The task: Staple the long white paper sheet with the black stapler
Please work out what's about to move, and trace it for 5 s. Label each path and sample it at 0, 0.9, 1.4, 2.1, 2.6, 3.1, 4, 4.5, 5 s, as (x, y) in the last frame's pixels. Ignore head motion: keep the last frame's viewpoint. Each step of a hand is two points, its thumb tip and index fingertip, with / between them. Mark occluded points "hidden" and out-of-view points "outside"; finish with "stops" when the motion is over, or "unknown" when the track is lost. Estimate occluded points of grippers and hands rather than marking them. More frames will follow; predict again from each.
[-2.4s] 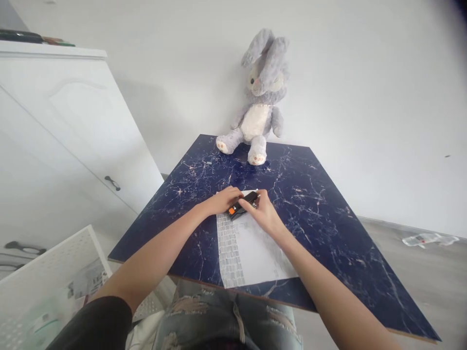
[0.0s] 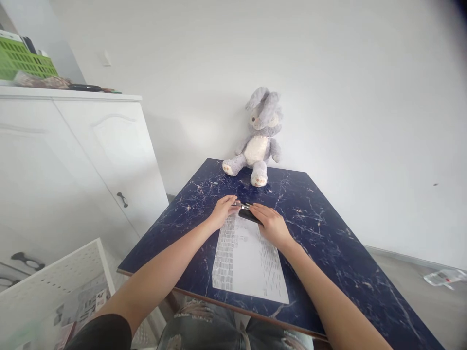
black stapler: (250, 213) (263, 202) (252, 228) (252, 228) (252, 228) (252, 228) (251, 227) stops
small strip of staples: hidden (240, 201) (245, 203) (253, 207) (293, 208) stops
left hand: (238, 197)/(239, 199) (235, 197)/(236, 200) (238, 209)/(244, 207) (253, 210)/(252, 212) (221, 199)/(224, 201) (220, 201)/(223, 202) (216, 187)/(218, 188) (228, 198)/(233, 201) (239, 223)/(241, 216)
right hand: (260, 218)/(247, 210) (265, 211)/(263, 205) (258, 220)/(251, 219) (255, 213)/(249, 207) (294, 208)/(292, 207) (291, 209)/(289, 201) (256, 235)/(248, 224) (255, 233)/(250, 225) (255, 229)/(251, 223)

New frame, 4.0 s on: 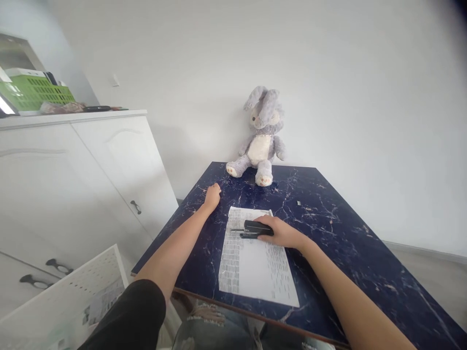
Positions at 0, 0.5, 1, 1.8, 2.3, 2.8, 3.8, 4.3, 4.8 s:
black stapler: (257, 229) (258, 229) (255, 227) (257, 226) (258, 224) (259, 225) (295, 235) (318, 237) (257, 225)
long white paper sheet: (255, 257) (255, 257) (255, 257) (255, 257) (255, 257) (255, 257) (300, 267) (320, 272) (252, 253)
left hand: (219, 190)/(222, 191) (230, 201)/(236, 203) (243, 225)/(244, 218) (244, 231)/(246, 226) (244, 231)/(245, 227) (235, 234)/(245, 227) (240, 211)/(241, 210) (213, 190)/(206, 202) (189, 185)/(187, 198)
right hand: (260, 237)/(252, 227) (259, 235)/(254, 227) (259, 232)/(255, 225) (262, 231)/(258, 224) (262, 231)/(259, 224) (262, 231)/(259, 224) (294, 241)/(292, 232) (302, 209)/(298, 201) (243, 205)/(240, 198)

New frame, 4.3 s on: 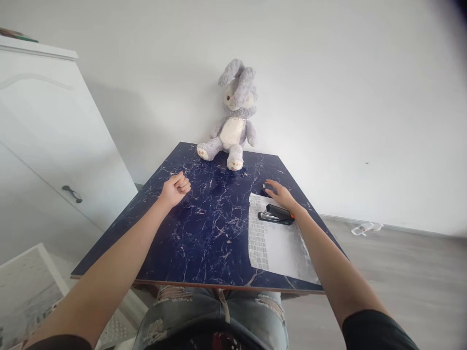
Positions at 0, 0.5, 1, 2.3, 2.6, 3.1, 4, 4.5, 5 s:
black stapler: (277, 214) (226, 208) (185, 204) (179, 202) (203, 203) (227, 203) (219, 197) (229, 197) (228, 200)
long white paper sheet: (278, 241) (224, 233) (182, 231) (182, 230) (205, 230) (226, 229) stops
left hand: (184, 172)/(175, 186) (152, 166)/(150, 182) (154, 167)/(151, 182) (165, 167)/(159, 182) (181, 170)/(177, 180) (203, 179)/(211, 187) (212, 191)/(214, 191) (202, 180)/(204, 180) (205, 182)/(206, 182)
right hand: (268, 190)/(265, 184) (215, 189)/(211, 181) (181, 185)/(178, 178) (180, 208)/(180, 202) (204, 209)/(203, 203) (237, 204)/(227, 198) (229, 202)/(217, 199) (231, 202)/(229, 194) (230, 206)/(228, 198)

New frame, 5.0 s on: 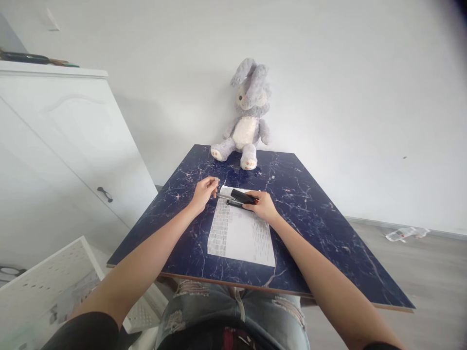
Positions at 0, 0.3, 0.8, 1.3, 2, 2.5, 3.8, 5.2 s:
small strip of staples: hidden hidden hidden hidden hidden hidden (260, 179) (277, 180)
left hand: (220, 181)/(220, 182) (220, 181)/(221, 184) (219, 180)/(220, 186) (217, 179)/(219, 184) (216, 179)/(218, 185) (218, 181)/(221, 184) (204, 186)/(209, 184) (226, 197)/(227, 193)
right hand: (244, 205)/(242, 198) (244, 206)/(241, 198) (257, 188)/(254, 188) (260, 179)/(256, 179) unknown

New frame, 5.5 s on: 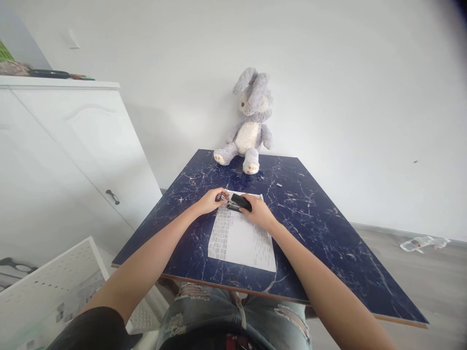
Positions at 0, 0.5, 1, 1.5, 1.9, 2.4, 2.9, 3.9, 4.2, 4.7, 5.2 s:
black stapler: (240, 203) (240, 203) (239, 206) (249, 209) (289, 216) (289, 218) (218, 215) (202, 211) (202, 210) (202, 209) (218, 206)
long white paper sheet: (242, 233) (242, 233) (242, 233) (255, 235) (291, 243) (290, 244) (216, 241) (206, 235) (207, 235) (207, 235) (219, 234)
left hand: (228, 202)/(229, 198) (224, 203)/(225, 201) (230, 206)/(232, 195) (224, 194)/(223, 192) (225, 193)/(225, 194) (205, 177)/(204, 183) (175, 170)/(176, 180) (184, 170)/(183, 180) (184, 171)/(184, 180) (184, 170)/(184, 179) (198, 173)/(199, 180)
right hand: (242, 209)/(239, 199) (242, 209)/(239, 200) (238, 211)/(238, 205) (250, 214)/(253, 212) (293, 203)/(288, 199) (273, 192)/(270, 187) (213, 188)/(211, 183) (200, 214)/(198, 207) (201, 215)/(199, 208) (200, 214)/(200, 209) (217, 212)/(216, 207)

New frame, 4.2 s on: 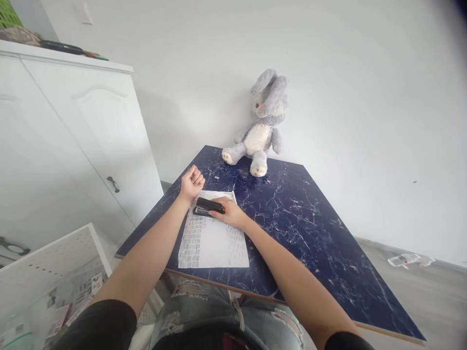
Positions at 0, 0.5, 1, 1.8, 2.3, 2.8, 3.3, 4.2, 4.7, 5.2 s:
black stapler: (209, 207) (209, 206) (224, 205) (246, 208) (247, 201) (250, 199) (248, 209) stops
long white paper sheet: (214, 233) (214, 233) (226, 233) (251, 236) stops
left hand: (196, 166)/(194, 175) (196, 165)/(194, 175) (210, 170)/(210, 177) (239, 192)/(240, 193) (238, 195)/(238, 193) (238, 195)/(236, 194) (245, 196)/(242, 188) (219, 188)/(220, 179) (218, 186)/(219, 179) (216, 183)/(221, 183)
right hand: (210, 213)/(208, 205) (209, 211)/(208, 206) (226, 212)/(224, 206) (254, 215)/(248, 205) (256, 207)/(246, 203) (261, 205)/(251, 198) (252, 216)/(252, 207) (296, 203)/(298, 203) (298, 202)/(296, 199) (292, 203)/(289, 201)

